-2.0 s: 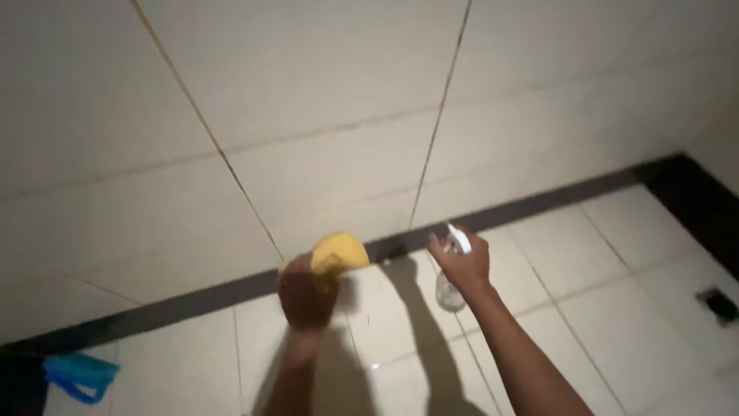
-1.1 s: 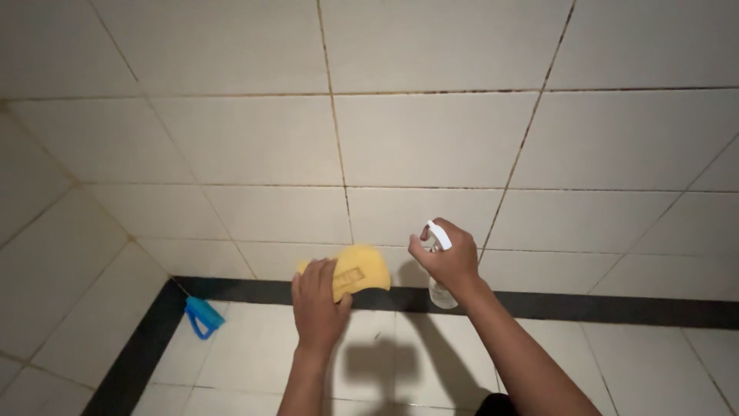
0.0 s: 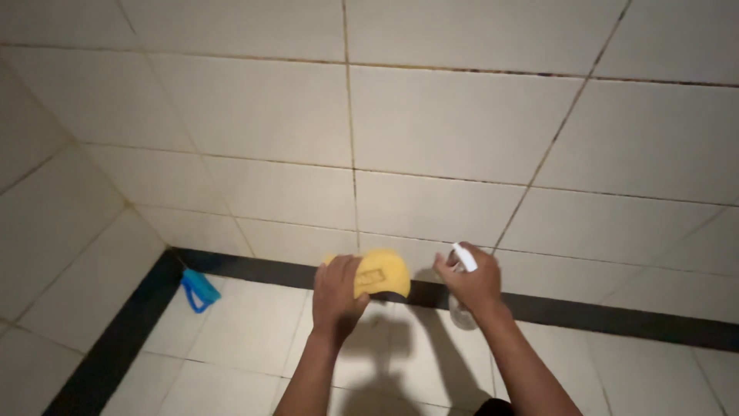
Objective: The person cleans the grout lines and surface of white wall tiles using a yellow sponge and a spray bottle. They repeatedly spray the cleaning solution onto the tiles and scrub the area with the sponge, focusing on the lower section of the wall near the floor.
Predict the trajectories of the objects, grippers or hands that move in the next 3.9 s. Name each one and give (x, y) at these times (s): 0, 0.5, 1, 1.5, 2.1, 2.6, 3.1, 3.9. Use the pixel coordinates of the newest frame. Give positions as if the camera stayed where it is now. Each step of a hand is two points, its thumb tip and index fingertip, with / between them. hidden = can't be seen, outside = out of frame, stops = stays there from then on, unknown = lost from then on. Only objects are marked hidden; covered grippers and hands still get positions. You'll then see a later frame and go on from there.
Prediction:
yellow sponge: (367, 274) (350, 267) (364, 248) (380, 177) (320, 198) (300, 265) (207, 315) (206, 337)
clear spray bottle with white trigger: (463, 289) (444, 290) (485, 269) (514, 221) (438, 230) (398, 280) (295, 345) hidden
left hand: (365, 295)/(358, 259) (352, 289)/(340, 255) (363, 270)/(355, 234) (373, 203)/(371, 157) (318, 226)/(306, 181) (297, 287)/(292, 250) (209, 337)/(192, 315) (198, 349)/(191, 332)
right hand: (436, 258)/(452, 264) (419, 260)/(432, 261) (465, 231)/(476, 239) (498, 171)/(510, 182) (412, 190)/(430, 201) (376, 250)/(388, 257) (275, 334)/(276, 322) (239, 361)/(249, 319)

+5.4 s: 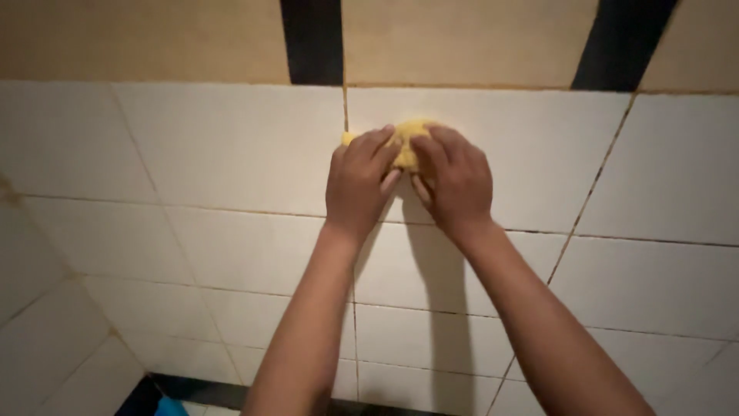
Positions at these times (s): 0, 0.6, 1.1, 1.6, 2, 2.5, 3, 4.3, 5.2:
yellow sponge: (400, 146) (380, 189) (467, 180) (486, 109) (449, 211) (516, 208) (512, 232) (390, 264) (367, 318)
left hand: (397, 172)/(399, 141) (371, 213)/(374, 185) (462, 189)/(467, 183) (475, 126)/(481, 103) (431, 227)/(437, 206) (504, 230)/(517, 214) (506, 254)/(514, 230) (379, 284)/(380, 262) (357, 346)/(359, 318)
right hand: (415, 178)/(418, 139) (418, 204)/(397, 185) (493, 207)/(487, 188) (515, 135)/(512, 99) (478, 232)/(463, 214) (541, 222)/(546, 209) (535, 253)/(543, 233) (412, 282)/(407, 267) (390, 327)/(382, 318)

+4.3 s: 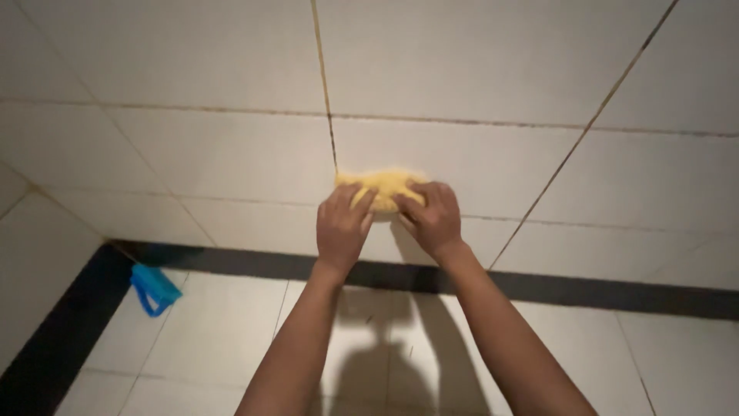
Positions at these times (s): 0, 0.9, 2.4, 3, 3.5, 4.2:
yellow sponge: (382, 192) (359, 244) (418, 236) (424, 251) (407, 270) (396, 281)
left hand: (370, 211)/(372, 189) (348, 269)/(350, 243) (366, 270)/(362, 247) (369, 270)/(370, 255) (356, 289)/(359, 268) (349, 288)/(351, 279)
right hand: (403, 210)/(398, 195) (381, 253)/(373, 244) (433, 249)/(425, 237) (445, 266)/(431, 244) (425, 287)/(414, 270) (407, 295)/(399, 276)

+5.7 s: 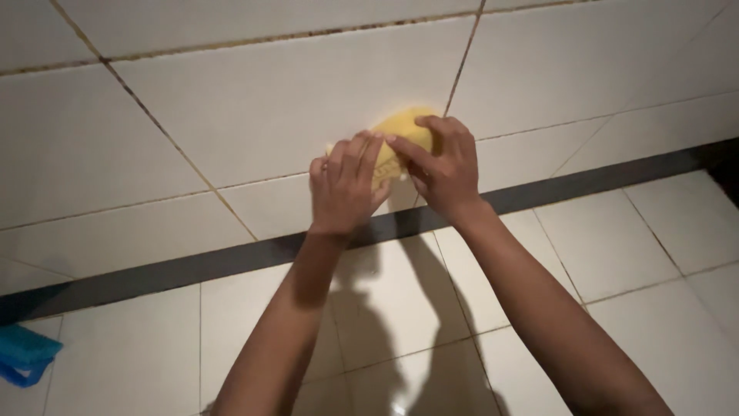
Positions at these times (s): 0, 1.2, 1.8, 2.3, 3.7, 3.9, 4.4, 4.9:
yellow sponge: (387, 144) (386, 83) (398, 79) (394, 120) (383, 161) (388, 160) (389, 160) (378, 118)
left hand: (384, 178)/(376, 136) (363, 111)/(389, 74) (380, 96)/(402, 68) (380, 138)/(395, 113) (372, 181)/(380, 142) (365, 173)/(380, 141) (366, 182)/(377, 144) (336, 138)/(352, 95)
right hand: (404, 155)/(392, 137) (425, 106)/(411, 74) (438, 97)/(422, 71) (425, 135)/(407, 113) (399, 180)/(393, 139) (406, 178)/(399, 138) (405, 182)/(397, 139) (398, 150)/(397, 100)

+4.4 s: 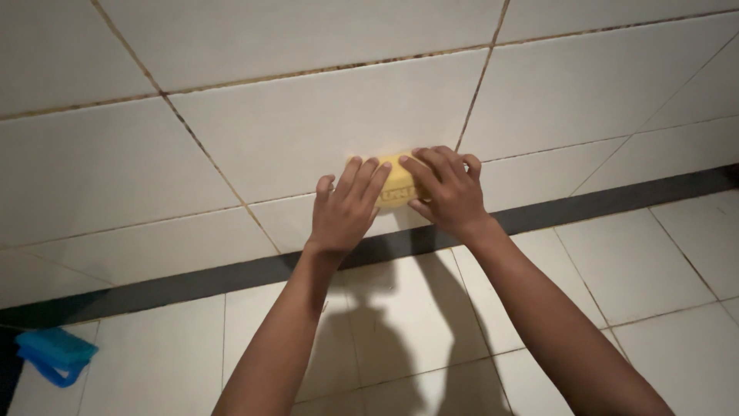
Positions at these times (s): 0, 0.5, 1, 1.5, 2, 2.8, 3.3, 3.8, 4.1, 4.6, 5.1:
yellow sponge: (397, 180) (385, 141) (319, 185) (291, 204) (322, 198) (382, 189) (389, 193) (369, 195) (295, 191) (245, 270) (285, 270)
left hand: (376, 201)/(385, 165) (346, 159)/(360, 120) (295, 200)/(291, 170) (271, 222)/(270, 188) (300, 214)/(311, 189) (362, 209)/(365, 176) (366, 212)/(376, 188) (348, 217)/(356, 190) (276, 217)/(276, 182) (201, 283)/(201, 270) (222, 302)/(223, 304)
right hand: (413, 201)/(404, 160) (405, 170)/(401, 124) (344, 203)/(324, 180) (319, 211)/(299, 196) (352, 210)/(332, 192) (417, 196)/(389, 178) (413, 205)/(394, 181) (391, 207)/(376, 183) (327, 203)/(304, 180) (281, 292)/(251, 268) (310, 290)/(285, 271)

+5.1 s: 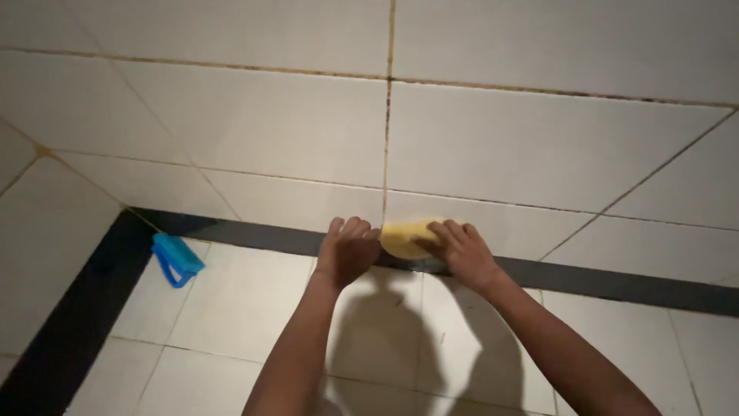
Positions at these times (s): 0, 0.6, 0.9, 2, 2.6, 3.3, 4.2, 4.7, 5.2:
yellow sponge: (418, 239) (486, 253) (497, 260) (478, 255) (422, 252) (443, 269) (547, 258) (562, 231) (566, 199)
left hand: (367, 245)/(367, 246) (430, 244)/(428, 248) (463, 244)/(466, 236) (422, 244)/(424, 232) (372, 254)/(380, 244) (382, 263)/(386, 253) (509, 263)/(515, 257) (529, 244)/(540, 231) (549, 216)/(553, 201)
right hand: (433, 265)/(418, 240) (514, 263)/(491, 249) (520, 271)/(502, 255) (500, 268)/(487, 246) (435, 275)/(425, 245) (456, 285)/(442, 263) (569, 273)/(552, 246) (571, 245)/(564, 224) (601, 211)/(582, 190)

